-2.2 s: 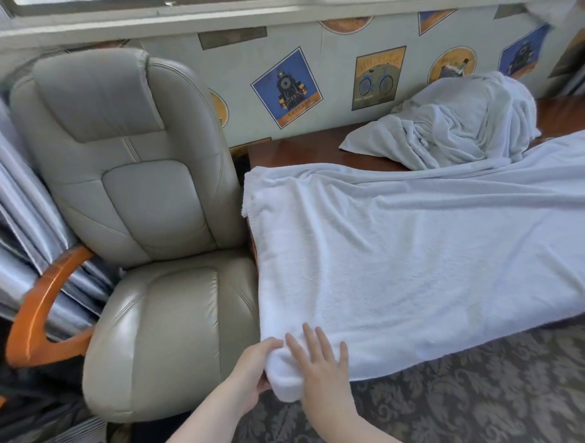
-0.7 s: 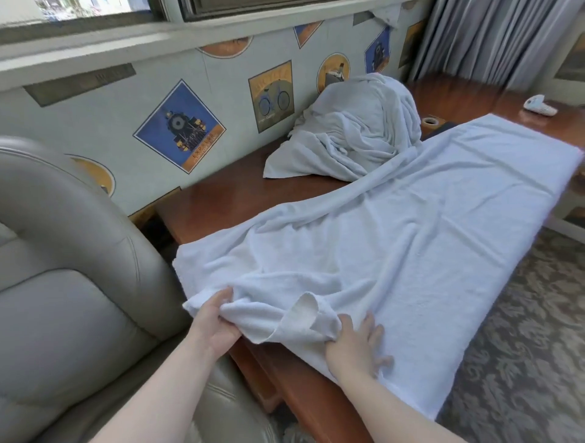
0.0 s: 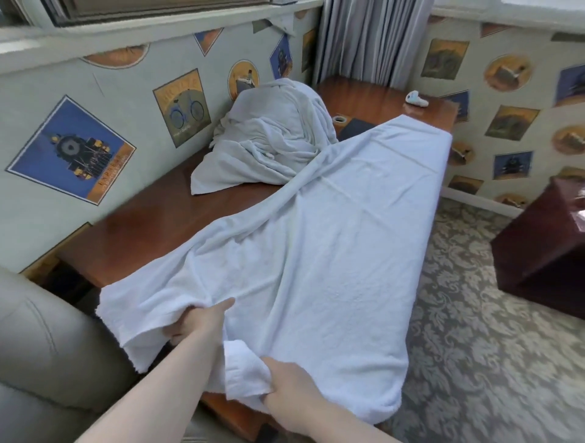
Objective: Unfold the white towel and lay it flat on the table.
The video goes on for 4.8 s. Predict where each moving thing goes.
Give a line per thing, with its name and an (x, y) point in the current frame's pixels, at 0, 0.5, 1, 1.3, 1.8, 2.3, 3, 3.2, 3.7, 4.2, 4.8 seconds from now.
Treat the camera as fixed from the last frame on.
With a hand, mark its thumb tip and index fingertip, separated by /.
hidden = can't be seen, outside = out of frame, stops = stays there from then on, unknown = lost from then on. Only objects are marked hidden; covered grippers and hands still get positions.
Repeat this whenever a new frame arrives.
large white towel: (315, 260) (317, 263) (300, 241) (300, 241) (300, 241) (300, 241) (346, 219) (343, 213) (346, 201) (341, 208) (262, 235)
left hand: (231, 295)/(197, 314) (223, 315)/(187, 323) (340, 285)/(309, 265) (427, 253)/(400, 239) (438, 197)/(417, 188) (427, 155)/(410, 151) (383, 137)/(371, 131) (365, 129)/(353, 123) (346, 120)/(333, 117) (421, 139)/(405, 139) (453, 169)/(434, 172)
right hand: (250, 386)/(249, 371) (312, 353)/(328, 336) (355, 316)/(360, 293) (456, 271)/(450, 256) (461, 208)/(456, 196) (459, 157)/(456, 152) (398, 136)/(390, 128) (376, 126)/(368, 119) (364, 120)/(356, 115) (413, 133)/(407, 124) (450, 155)/(432, 148)

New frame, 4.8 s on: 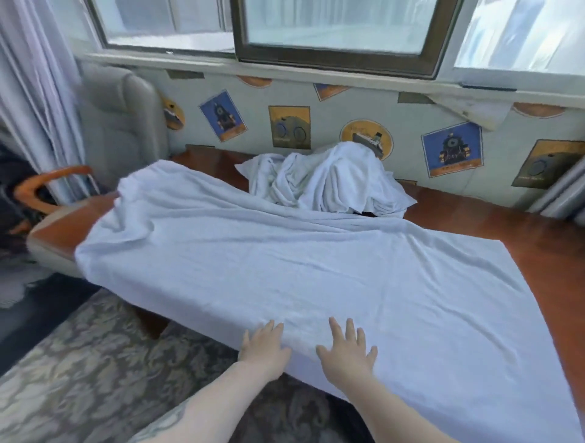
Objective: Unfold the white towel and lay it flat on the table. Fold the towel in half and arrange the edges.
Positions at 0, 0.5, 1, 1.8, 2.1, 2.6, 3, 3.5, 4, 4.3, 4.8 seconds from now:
large white towel: (315, 274) (315, 274) (315, 274) (185, 213) (169, 203) (176, 203) (211, 239) (297, 248) (404, 289) (452, 315) (494, 285)
left hand: (285, 343)/(282, 319) (121, 293)/(125, 276) (110, 243)/(116, 234) (128, 187)/(128, 194) (131, 176)/(131, 181) (176, 160)/(184, 166) (222, 193)/(229, 198) (342, 186)/(358, 194) (491, 206)/(499, 214) (581, 225)/(571, 227) outside
right hand: (321, 342)/(333, 314) (145, 300)/(160, 277) (123, 250)/(139, 236) (123, 213)/(131, 217) (102, 189)/(104, 193) (137, 187)/(145, 188) (200, 238)/(200, 233) (328, 249)/(321, 239) (479, 298)/(459, 281) (540, 348)/(531, 355) (502, 397)/(527, 380)

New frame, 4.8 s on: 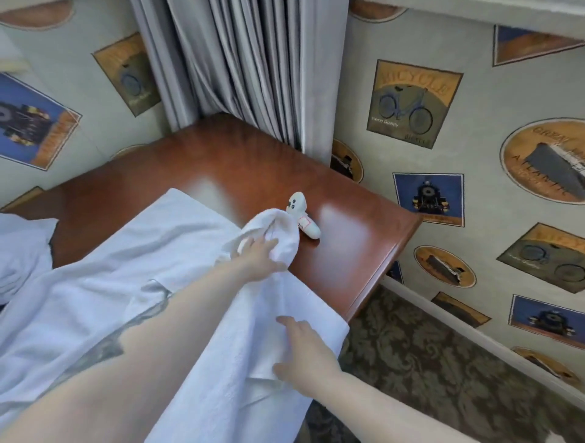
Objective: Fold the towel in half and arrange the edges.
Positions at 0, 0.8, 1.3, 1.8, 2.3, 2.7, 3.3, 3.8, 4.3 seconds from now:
large white towel: (187, 274) (111, 345) (157, 309) (116, 325) (141, 377) (156, 408) (175, 431) outside (182, 442)
left hand: (289, 265)/(280, 242) (219, 275)/(187, 303) (121, 140)/(122, 141) (215, 282)/(207, 266) (296, 357)/(266, 326) (314, 429)/(286, 391) (338, 347)/(346, 329) (328, 326)/(329, 342) (394, 351)/(392, 329)
right hand: (275, 364)/(276, 318) (250, 294)/(252, 296) (230, 302)/(225, 311) (253, 304)/(234, 310) (330, 327)/(345, 339) (341, 347)/(344, 352) (370, 372)/(352, 332) (351, 353)/(351, 368) (361, 335)/(359, 339)

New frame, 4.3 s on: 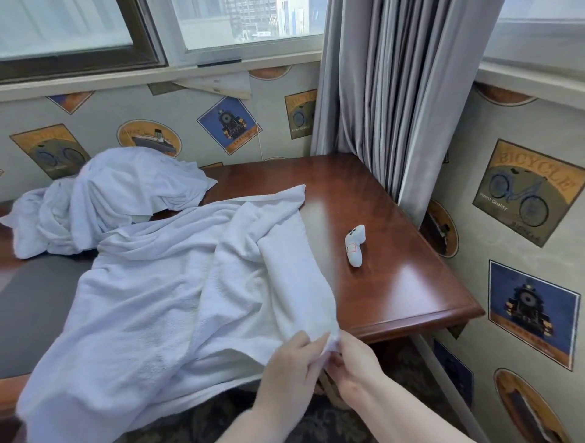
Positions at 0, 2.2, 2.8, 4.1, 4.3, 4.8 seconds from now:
large white towel: (183, 301) hidden (158, 298) (91, 281) (106, 273) (109, 263)

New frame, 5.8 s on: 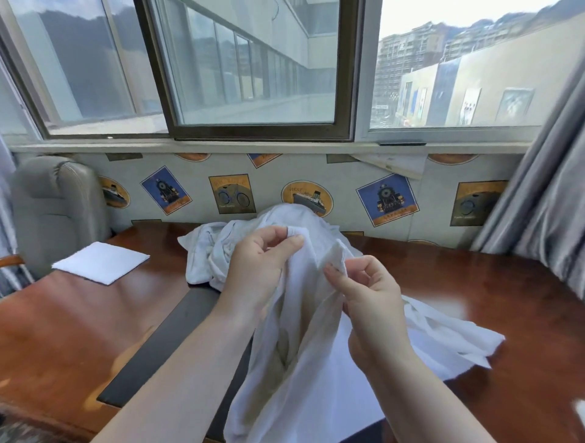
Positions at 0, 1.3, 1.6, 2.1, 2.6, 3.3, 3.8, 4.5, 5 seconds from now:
large white towel: (329, 347) (325, 314) (328, 328) (299, 316) (240, 316) (235, 327) (288, 332) (326, 367) (331, 376)
left hand: (302, 235)/(302, 233) (317, 244)/(317, 226) (321, 246)/(319, 240) (298, 252)/(292, 248) (267, 247)/(268, 242) (293, 269)/(300, 264) (305, 248)/(300, 246) (332, 275)/(330, 274) (314, 306)/(306, 302)
right hand: (326, 267)/(341, 274) (323, 246)/(330, 241) (330, 250)/(336, 237) (312, 249)/(316, 236) (267, 246)/(271, 234) (293, 271)/(295, 257) (435, 364)/(429, 341) outside outside

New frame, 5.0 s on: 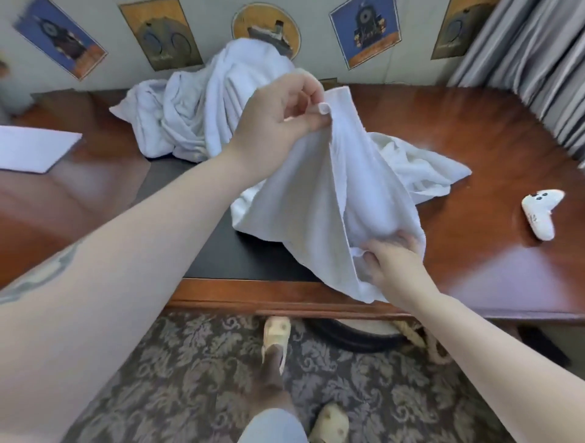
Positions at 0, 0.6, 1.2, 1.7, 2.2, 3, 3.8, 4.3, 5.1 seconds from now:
large white towel: (343, 196) (351, 205) (348, 210) (345, 208) (355, 215) (350, 199) (360, 212) (357, 213) (371, 207)
left hand: (328, 116)/(319, 111) (335, 129)/(329, 124) (315, 158)/(306, 156) (316, 164)/(307, 164) (314, 161)/(307, 162) (299, 118)/(296, 122) (327, 158)/(326, 162) (332, 180)/(332, 184) (297, 130)/(293, 131)
right hand: (373, 254)/(367, 266) (378, 246)/(363, 249) (370, 257)/(358, 262) (366, 259)/(350, 262) (389, 265)/(374, 268) (380, 279)/(382, 280) (451, 298)/(435, 295) (440, 283)/(436, 280) (456, 264)/(438, 273)

